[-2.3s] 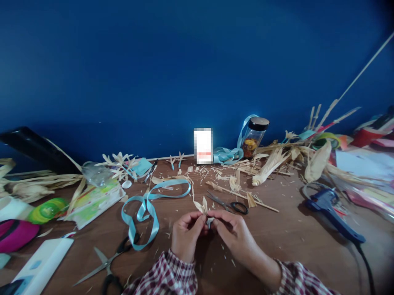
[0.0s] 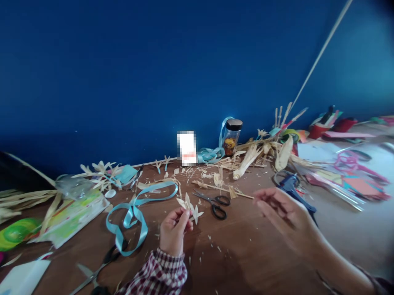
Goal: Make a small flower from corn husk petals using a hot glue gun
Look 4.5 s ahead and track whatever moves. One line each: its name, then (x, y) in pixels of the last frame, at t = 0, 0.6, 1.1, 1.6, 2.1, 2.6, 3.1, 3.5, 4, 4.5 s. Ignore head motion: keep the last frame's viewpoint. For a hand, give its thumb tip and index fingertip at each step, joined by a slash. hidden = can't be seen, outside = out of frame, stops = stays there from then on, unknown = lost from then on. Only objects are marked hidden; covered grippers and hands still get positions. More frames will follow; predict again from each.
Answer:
blue hot glue gun: (293, 188) (293, 188) (293, 188) (311, 183) (242, 181) (221, 200) (220, 204) stops

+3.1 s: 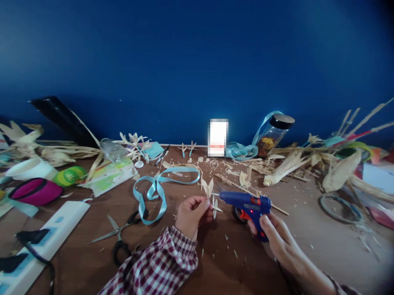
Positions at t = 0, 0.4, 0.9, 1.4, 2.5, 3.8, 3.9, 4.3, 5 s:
right hand: (260, 215)/(254, 230) (257, 218)/(252, 232) (257, 218)/(251, 230) (258, 217)/(253, 230) (256, 221)/(255, 235) (258, 217)/(255, 232) (258, 219)/(255, 233) (257, 222)/(254, 232) (248, 224)/(241, 213)

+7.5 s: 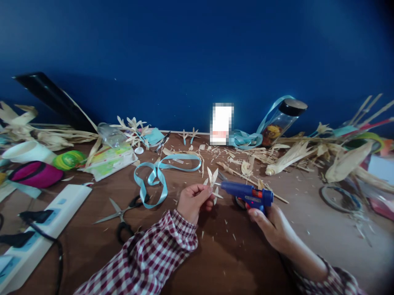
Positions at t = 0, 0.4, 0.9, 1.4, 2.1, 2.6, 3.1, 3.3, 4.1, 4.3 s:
corn husk flower: (212, 179) (213, 179) (211, 178) (212, 180) (214, 179) (211, 177) (205, 171) (205, 171) (213, 181) (215, 182)
blue hot glue gun: (252, 195) (254, 194) (250, 197) (258, 194) (318, 219) (321, 221) (346, 217) stops
single corn husk petal: (217, 195) (217, 195) (217, 195) (217, 195) (217, 195) (217, 195) (217, 195) (217, 195) (217, 189) (221, 186)
left hand: (215, 187)/(211, 192) (215, 187)/(211, 192) (214, 186)/(210, 191) (215, 188)/(210, 192) (219, 191)/(210, 184) (216, 189)/(210, 185) (210, 184)/(205, 181) (209, 183)/(205, 181) (216, 190)/(210, 186) (219, 193)/(214, 187)
right hand: (250, 208)/(249, 213) (250, 207)/(247, 209) (248, 209)/(245, 210) (253, 207)/(250, 206) (323, 233)/(324, 224) (332, 237)/(334, 230) unknown

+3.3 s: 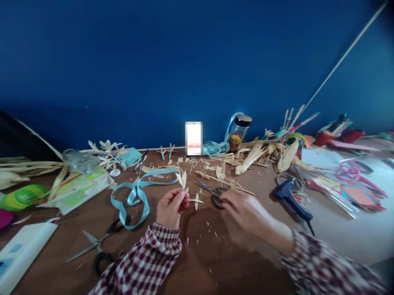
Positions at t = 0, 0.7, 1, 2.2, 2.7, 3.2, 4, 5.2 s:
corn husk flower: (182, 180) (190, 188) (193, 188) (193, 191) stops
single corn husk petal: (196, 201) (195, 195) (198, 192) stops
left hand: (187, 190)/(184, 190) (194, 196)/(190, 193) (197, 198)/(193, 194) (200, 201)/(196, 199) (200, 201)/(196, 199) (199, 199)/(195, 199) stops
right hand: (229, 200)/(226, 200) (199, 189)/(200, 191) (201, 188)/(202, 191) (199, 191)/(201, 195) stops

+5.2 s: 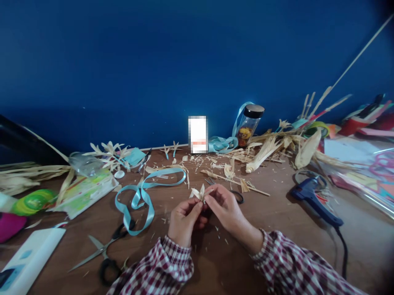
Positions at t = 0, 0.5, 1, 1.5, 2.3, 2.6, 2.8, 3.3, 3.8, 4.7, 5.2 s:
right hand: (206, 196)/(206, 196) (204, 197)/(205, 203) (204, 199)/(205, 204) (204, 198)/(205, 204) (203, 200)/(204, 206) (204, 199)/(205, 197) (205, 197)/(207, 199) (203, 199)/(205, 201) (203, 199)/(203, 199) (202, 200)/(203, 205) (204, 199)/(204, 205)

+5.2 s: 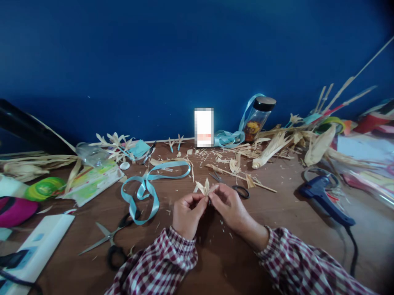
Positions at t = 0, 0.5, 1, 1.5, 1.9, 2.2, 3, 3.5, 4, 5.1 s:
left hand: (209, 198)/(208, 199) (208, 196)/(207, 198) (209, 198)/(208, 200) (209, 197)/(209, 199) (205, 194)/(204, 195) (207, 196)/(206, 196) (207, 197)/(206, 199) (203, 196)/(202, 198) (202, 195)/(202, 196) (207, 197)/(206, 198)
right hand: (209, 193)/(209, 199) (209, 193)/(209, 198) (210, 193)/(210, 198) (210, 194)/(210, 198) (208, 194)/(207, 195) (208, 193)/(208, 198) (208, 195)/(209, 199) (205, 197)/(204, 198) (205, 198)/(201, 195) (208, 193)/(211, 199)

